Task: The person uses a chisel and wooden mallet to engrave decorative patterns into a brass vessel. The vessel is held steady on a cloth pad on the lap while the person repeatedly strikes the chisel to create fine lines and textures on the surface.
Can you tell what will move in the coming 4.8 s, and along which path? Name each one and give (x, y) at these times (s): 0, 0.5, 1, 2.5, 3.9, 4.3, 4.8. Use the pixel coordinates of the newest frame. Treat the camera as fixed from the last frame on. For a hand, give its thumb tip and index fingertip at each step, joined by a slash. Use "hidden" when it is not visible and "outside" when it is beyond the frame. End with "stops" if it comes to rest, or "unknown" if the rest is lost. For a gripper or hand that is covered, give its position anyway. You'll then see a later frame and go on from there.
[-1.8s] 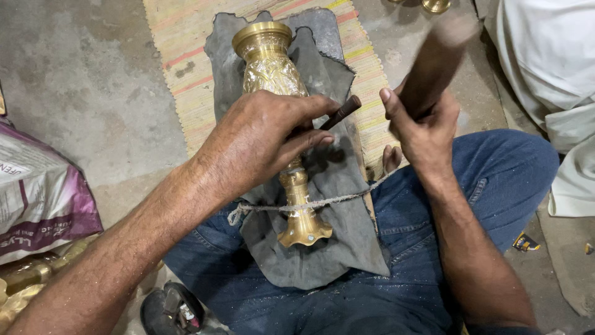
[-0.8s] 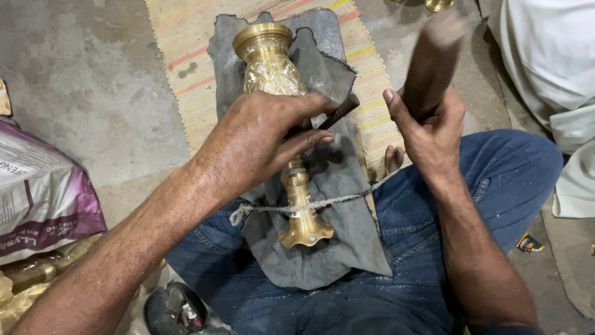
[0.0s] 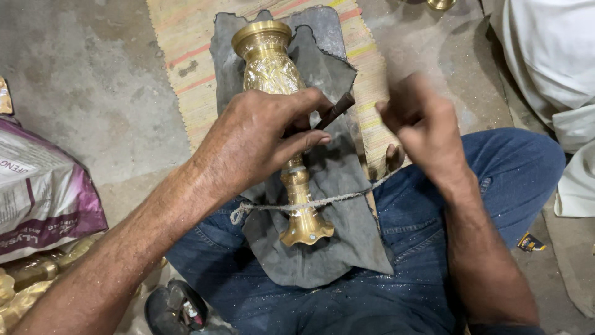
wooden mallet stick: (400, 88) (424, 70) (391, 93) (410, 54) (397, 26) (364, 56) (358, 47)
dark metal chisel: (332, 114) (332, 110) (325, 110) (313, 103) (298, 100) (293, 101) (289, 102)
left hand: (327, 141)/(323, 113) (325, 139)/(326, 108) (321, 138)/(316, 109) (313, 131)/(309, 104) (303, 128)/(292, 100) (302, 125)/(289, 102) (299, 123)/(283, 104)
right hand: (381, 109)/(393, 96) (389, 106)/(407, 98) (393, 111)/(404, 88) (392, 89)/(419, 69) (385, 58)/(403, 18) (392, 71)/(396, 31) (394, 54)/(392, 25)

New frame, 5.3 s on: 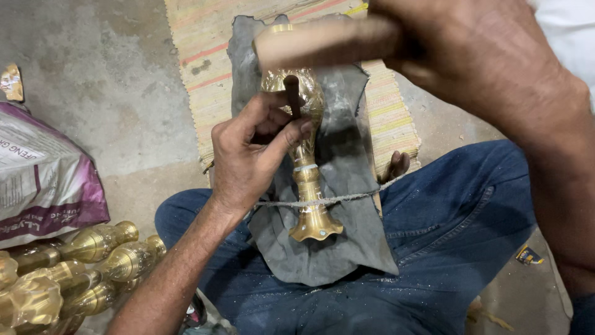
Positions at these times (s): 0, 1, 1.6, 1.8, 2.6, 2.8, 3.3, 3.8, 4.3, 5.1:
wooden mallet stick: (353, 41) (332, 19) (323, 18) (322, 23) (322, 51) (321, 49) (319, 42) (300, 23) (314, 62) (316, 34)
dark metal chisel: (295, 102) (285, 106) (284, 109) (282, 108) (281, 112) (280, 113) (278, 112) (278, 114) (278, 117) (275, 107)
left hand: (304, 125)/(291, 105) (298, 129)/(284, 108) (299, 129)/(284, 114) (298, 129)/(283, 118) (299, 133)/(283, 122) (296, 132)/(282, 122) (296, 133)/(283, 126) (296, 133)/(280, 121) (295, 134)/(280, 123) (290, 124)/(278, 103)
right hand: (383, 58)/(382, 15) (377, 55)/(386, 26) (372, 57)/(383, 38) (374, 53)/(375, 23) (373, 35)/(370, 14) (361, 35)/(353, 8) (366, 39)/(356, 13) (354, 45)/(357, 27) (359, 41)/(356, 21) (361, 37)/(371, 4)

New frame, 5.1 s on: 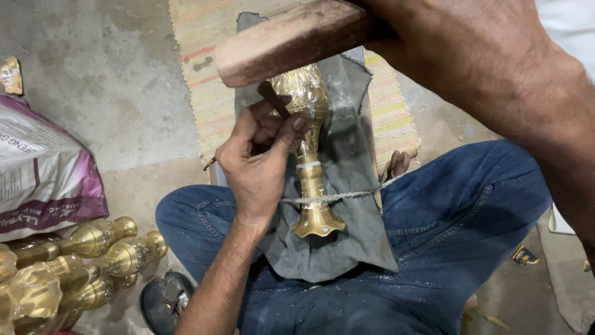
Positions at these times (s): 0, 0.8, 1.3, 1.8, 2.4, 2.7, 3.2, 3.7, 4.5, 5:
wooden mallet stick: (321, 33) (316, 49) (322, 65) (304, 48) (298, 43) (292, 44) hidden hidden (354, 52) (349, 74)
dark metal chisel: (278, 104) (282, 110) (283, 117) (279, 115) (273, 117) (272, 118) (273, 125) (270, 124) (312, 119) (312, 120)
left hand: (293, 121)/(281, 100) (298, 126)/(284, 105) (298, 128)/(285, 111) (296, 130)/(281, 118) (292, 130)/(279, 115) (289, 134)/(276, 121) (287, 135)/(277, 124) (288, 136)/(276, 128) (316, 138)/(301, 114) (315, 139)/(300, 119)
right hand: (365, 36)/(376, 4) (379, 39)/(373, 7) (376, 39)/(370, 6) (369, 55)/(353, 11) (364, 39)/(357, 22) (359, 42)/(348, 15) unknown

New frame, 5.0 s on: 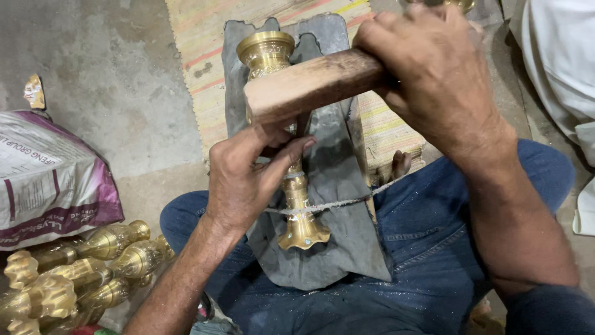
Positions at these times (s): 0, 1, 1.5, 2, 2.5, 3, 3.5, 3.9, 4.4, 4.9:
wooden mallet stick: (339, 76) (347, 73) (351, 45) (351, 67) (353, 41) (307, 34) (313, 33) (293, 39) (314, 44) (309, 45)
dark metal chisel: (302, 126) (296, 124) (295, 119) (294, 119) (289, 117) (189, 129) (232, 179) (246, 171) (253, 158) (261, 133)
engraved brass vase: (284, 133) (284, 133) (284, 133) (284, 133) (284, 133) (283, 132) (298, 121) (291, 124) (291, 121) (291, 126)
left hand: (306, 145)/(290, 126) (301, 145)/(290, 114) (300, 142)/(286, 115) (299, 141)/(285, 118) (295, 139)/(282, 116) (217, 133)/(203, 117) (244, 180)/(237, 171) (260, 174)/(251, 159) (267, 165)/(260, 149) (277, 142)/(264, 122)
right hand: (366, 75)/(371, 48) (374, 76)/(380, 45) (365, 68)/(381, 38) (371, 69)/(385, 46) (375, 75)/(388, 50) (309, 89)/(331, 4) (296, 76)/(305, 20) (281, 98)/(285, 7) (298, 91)/(294, 25) (293, 95)/(297, 27)

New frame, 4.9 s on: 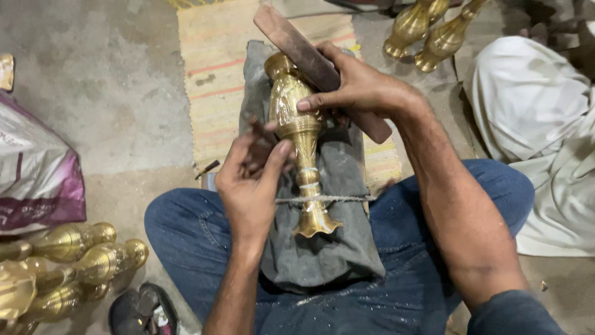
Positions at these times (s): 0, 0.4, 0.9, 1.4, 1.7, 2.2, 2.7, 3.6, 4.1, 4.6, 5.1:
wooden mallet stick: (318, 71) (326, 49) (329, 83) (337, 83) (342, 86) (334, 79) (331, 69) (332, 84) (305, 45) (332, 73) (320, 93)
dark metal chisel: (270, 138) (289, 129) (285, 139) (286, 135) (288, 136) (287, 131) (288, 128) (290, 129) (278, 128) (291, 134) (290, 130)
left hand: (284, 147)/(273, 128) (302, 137)/(287, 115) (298, 142)/(281, 132) (297, 140)/(280, 122) (297, 140)/(280, 121) (299, 139)/(282, 117) (299, 139)/(284, 119) (298, 138)/(284, 115) (291, 138)/(277, 122) (298, 145)/(288, 126) (300, 147)/(288, 130)
right hand: (301, 108)/(306, 55) (328, 90)/(340, 45) (363, 61)/(362, 43) (384, 58)/(385, 44) (389, 68)/(392, 56) (380, 77)/(388, 52) (381, 64)/(382, 51) (378, 79)/(383, 55) (376, 67)/(377, 48) (364, 69)/(366, 47) (350, 65)/(361, 51)

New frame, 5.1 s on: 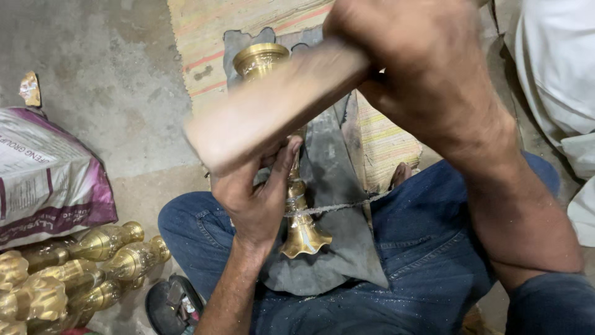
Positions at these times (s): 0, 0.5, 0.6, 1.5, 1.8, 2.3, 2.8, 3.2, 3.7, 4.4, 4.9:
wooden mallet stick: (302, 88) (305, 58) (304, 72) (351, 28) (317, 74) (315, 63) (345, 32) (332, 27) (310, 61) (351, 28) (325, 61)
dark metal chisel: (279, 129) (278, 124) (278, 122) (280, 118) (281, 121) (282, 116) (284, 116) (285, 116) (285, 116) (282, 124) (283, 111)
left hand: (293, 145)/(276, 130) (283, 142)/(266, 117) (286, 142)/(269, 116) (289, 138)/(271, 112) (290, 137)/(275, 109) (289, 138)/(274, 108) (290, 139)/(276, 110) (290, 138)/(275, 109) (291, 140)/(276, 109) (289, 140)/(275, 116) (291, 133)/(275, 109)
right hand: (336, 49)/(344, 32) (349, 62)/(341, 21) (346, 68)/(340, 36) (351, 62)/(360, 39) (349, 67)/(358, 43) (339, 66)/(351, 32) (341, 63)/(347, 36) (344, 63)/(350, 41) (342, 67)/(349, 38) (346, 59)/(360, 21) (363, 61)/(372, 43)

